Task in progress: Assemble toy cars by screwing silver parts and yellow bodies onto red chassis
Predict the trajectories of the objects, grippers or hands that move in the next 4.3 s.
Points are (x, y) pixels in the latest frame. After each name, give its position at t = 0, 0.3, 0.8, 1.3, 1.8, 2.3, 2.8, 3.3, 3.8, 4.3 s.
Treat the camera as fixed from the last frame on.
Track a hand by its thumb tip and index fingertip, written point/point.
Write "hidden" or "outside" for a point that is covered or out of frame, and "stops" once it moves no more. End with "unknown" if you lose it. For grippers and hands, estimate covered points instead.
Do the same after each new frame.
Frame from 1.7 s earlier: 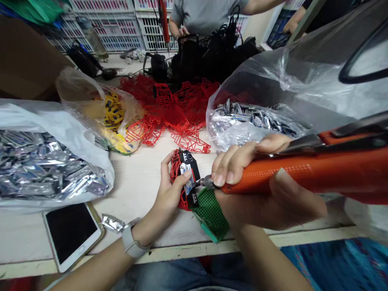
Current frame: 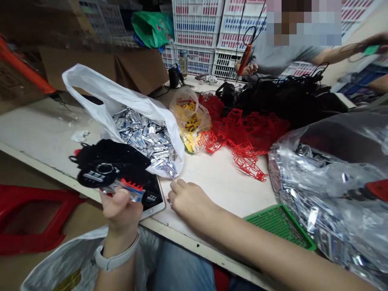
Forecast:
red and black toy car chassis: (115, 170) (171, 175) (257, 202) (279, 203) (248, 179) (251, 186) (252, 194) (247, 179) (247, 178) (246, 173)
silver side panel: (208, 188) (215, 184) (278, 192) (307, 213) (300, 170) (268, 184) (269, 198) (266, 179) (272, 182) (265, 180)
left hand: (126, 181)/(125, 157) (178, 190)/(164, 168) (230, 205)/(270, 205) (283, 216)/(258, 175) (259, 177)/(240, 160) (259, 182)/(244, 165) (264, 175)/(254, 176) (271, 182)/(237, 159) (268, 181)/(235, 161) (267, 184)/(232, 162)
right hand: (174, 200)/(172, 201) (217, 190)/(210, 187) (285, 200)/(282, 198) (308, 219)/(298, 211) (302, 176)/(284, 166) (277, 191)/(268, 175) (271, 194)/(260, 188) (267, 188)/(266, 188) (264, 190)/(271, 183) (270, 192)/(265, 183)

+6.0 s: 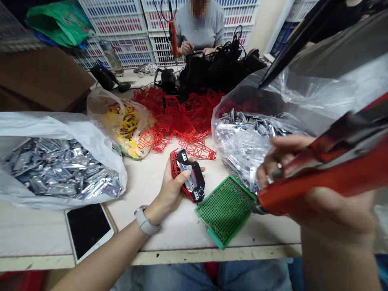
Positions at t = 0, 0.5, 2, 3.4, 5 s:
orange electric screwdriver: (333, 168) (348, 173) (338, 193) (322, 181) (313, 189)
silver side panel: (189, 176) (194, 178) stops
left hand: (193, 169)/(185, 159) (199, 173)/(187, 162) stops
right hand: (320, 194)/(282, 146) (297, 185)/(282, 172) (360, 190)/(330, 175) (289, 173)/(285, 172) unknown

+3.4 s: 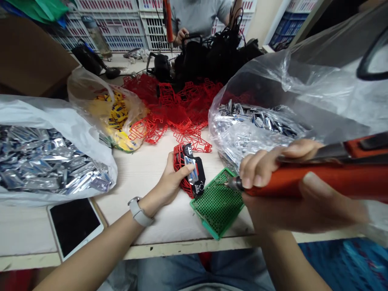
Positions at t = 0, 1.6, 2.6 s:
orange electric screwdriver: (327, 171) (322, 180) (292, 160)

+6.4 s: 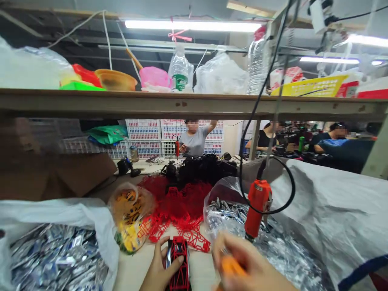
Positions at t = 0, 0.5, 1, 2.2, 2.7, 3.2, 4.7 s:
red and black toy car chassis: (178, 264) (176, 286) (169, 245) (184, 252) (186, 257) outside outside
orange electric screwdriver: (257, 209) (257, 209) (257, 209) (257, 209) (257, 209) (257, 209) (250, 249)
silver side panel: hidden (171, 270) (177, 231) (183, 237) (185, 241) hidden hidden
yellow toy car body piece: (232, 268) (190, 262) (206, 249) (206, 239) (207, 237) (185, 263) (185, 267)
left hand: (179, 250)/(170, 239) (188, 280)/(189, 252) (168, 241)/(157, 230) (187, 262)/(186, 251) (185, 268)/(185, 256) (194, 274)/(195, 255) (192, 263)/(188, 262)
right hand: (202, 250)/(204, 252) (189, 239)/(185, 243) (208, 223)/(203, 230) (206, 229)/(206, 221) (205, 226)/(203, 219) (184, 256)/(183, 232) (226, 256)/(227, 250)

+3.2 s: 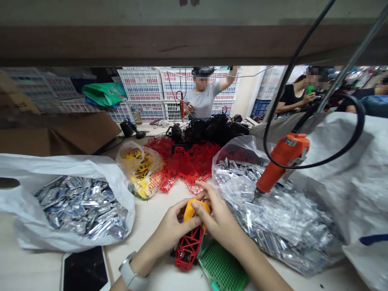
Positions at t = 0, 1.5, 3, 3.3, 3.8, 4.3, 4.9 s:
orange electric screwdriver: (281, 163) (268, 203) (263, 193) (255, 192) (254, 191) (272, 201) (274, 202)
left hand: (204, 219)/(204, 204) (201, 210)/(197, 208) (202, 212)/(196, 209) (201, 212)/(195, 207) (203, 213)/(195, 207) (201, 209)/(194, 205) (198, 206)/(194, 205)
right hand: (194, 206)/(192, 187) (238, 208)/(238, 203) (222, 194)/(227, 184) (217, 193)/(221, 184) (218, 192)/(220, 184) (243, 207)/(244, 199) (245, 206)/(245, 199)

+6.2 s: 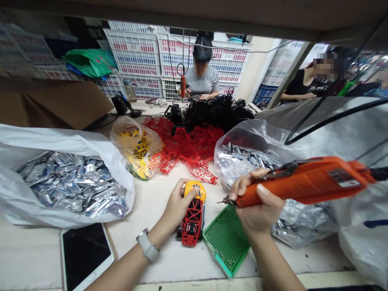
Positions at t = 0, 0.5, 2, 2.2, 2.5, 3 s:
red and black toy car chassis: (192, 219) (192, 219) (193, 222) (192, 223) (192, 222) (186, 229)
orange electric screwdriver: (303, 183) (292, 199) (279, 186) (276, 189) (279, 170) (305, 172)
yellow toy car body piece: (195, 192) (196, 192) (199, 193) (198, 193) (199, 193) (197, 201)
left hand: (201, 188)/(196, 187) (201, 187)/(196, 187) (194, 183)/(195, 189) (192, 184)/(194, 191) (191, 183)/(194, 191) (146, 160)/(151, 159)
right hand: (252, 187)/(252, 178) (254, 202)/(252, 193) (227, 186)/(230, 178) (222, 188)/(226, 180) (238, 176)/(236, 167) (271, 176)/(272, 174)

